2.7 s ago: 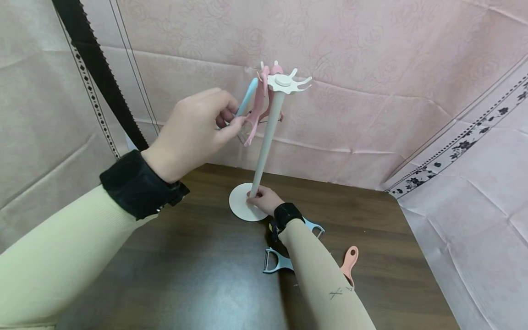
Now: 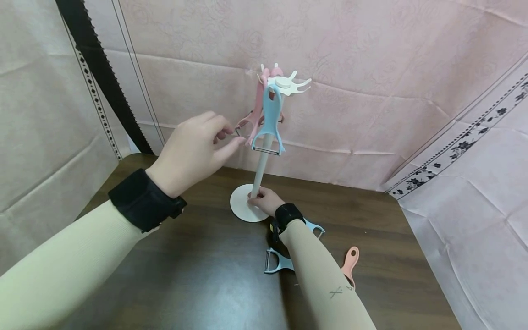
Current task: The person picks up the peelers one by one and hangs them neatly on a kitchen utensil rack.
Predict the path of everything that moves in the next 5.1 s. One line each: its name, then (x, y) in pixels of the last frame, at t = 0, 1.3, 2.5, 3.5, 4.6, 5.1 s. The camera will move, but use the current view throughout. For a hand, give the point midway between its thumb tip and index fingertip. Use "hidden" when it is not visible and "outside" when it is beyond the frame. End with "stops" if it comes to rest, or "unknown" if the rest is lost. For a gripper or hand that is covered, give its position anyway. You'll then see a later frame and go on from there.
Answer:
light blue peeler: (311, 225) (311, 225) (311, 225) (300, 223) (295, 220) (305, 185)
left hand: (233, 140) (238, 200) (256, 199) stops
right hand: (247, 199) (255, 198) (307, 222) (305, 228) (302, 222) (311, 191)

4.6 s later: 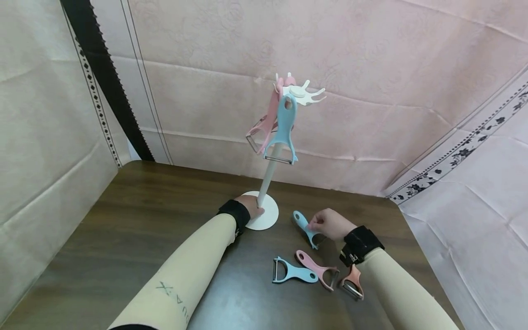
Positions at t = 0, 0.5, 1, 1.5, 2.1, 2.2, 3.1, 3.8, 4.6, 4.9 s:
light blue peeler: (307, 228) (317, 193) (323, 149) (322, 103) (310, 99) (307, 100) (301, 109) stops
right hand: (308, 228) (318, 197) (323, 153) (321, 109) (310, 105) (307, 105) (298, 116) (308, 121) (301, 251) (308, 259)

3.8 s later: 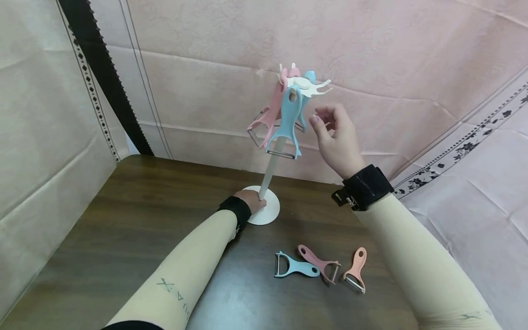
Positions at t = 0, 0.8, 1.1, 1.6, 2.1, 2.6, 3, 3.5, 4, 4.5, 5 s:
pink peeler: (318, 262) (318, 262) (318, 262) (317, 262) (317, 262) (317, 262) (315, 234) (319, 200) (333, 166) (340, 127) (329, 107)
right hand: (312, 115) (303, 247) (309, 254) (308, 259) (312, 257) (312, 256) (312, 230) (317, 195) (333, 159) (339, 119) (326, 99)

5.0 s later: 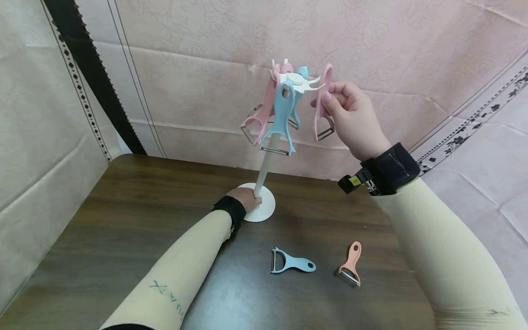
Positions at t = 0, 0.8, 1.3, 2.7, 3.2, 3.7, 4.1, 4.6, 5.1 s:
pink peeler: (323, 104) (314, 107) (311, 109) (298, 110) stops
light blue peeler: (292, 262) (292, 262) (292, 262) (292, 262) (292, 262) (292, 262) (292, 262) (289, 256) (285, 239)
right hand: (319, 95) (308, 103) (305, 107) (301, 146) (287, 221) (290, 262) (300, 268) (299, 260) (296, 244)

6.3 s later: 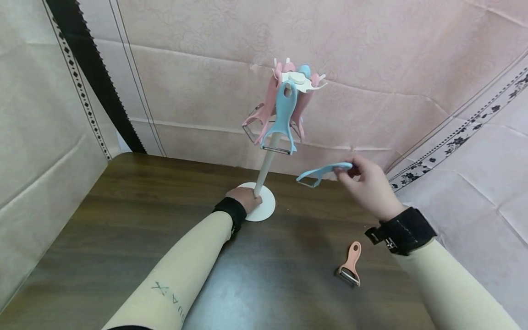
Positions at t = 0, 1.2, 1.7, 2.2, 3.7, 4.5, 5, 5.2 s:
light blue peeler: (323, 171) (322, 130) (319, 119) (318, 118) (318, 115) (314, 115) (307, 117) (306, 117)
right hand: (335, 171) (333, 114) (330, 98) (328, 96) (327, 92) (320, 94) (318, 99) (323, 118)

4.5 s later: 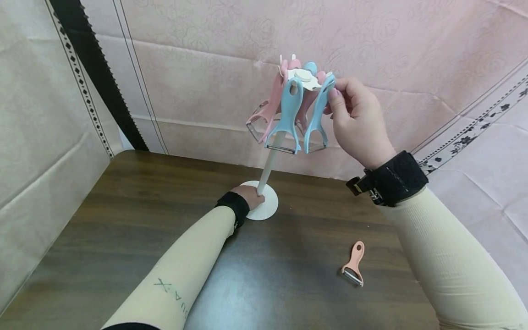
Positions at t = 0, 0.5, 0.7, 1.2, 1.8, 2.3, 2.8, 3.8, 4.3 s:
orange peeler: (354, 263) (354, 263) (354, 263) (354, 263) (354, 263) (356, 262) (353, 261) (346, 215) (350, 188)
right hand: (326, 92) (324, 97) (329, 117) (331, 222) (354, 257) (354, 265) (352, 263) (343, 215) (347, 188)

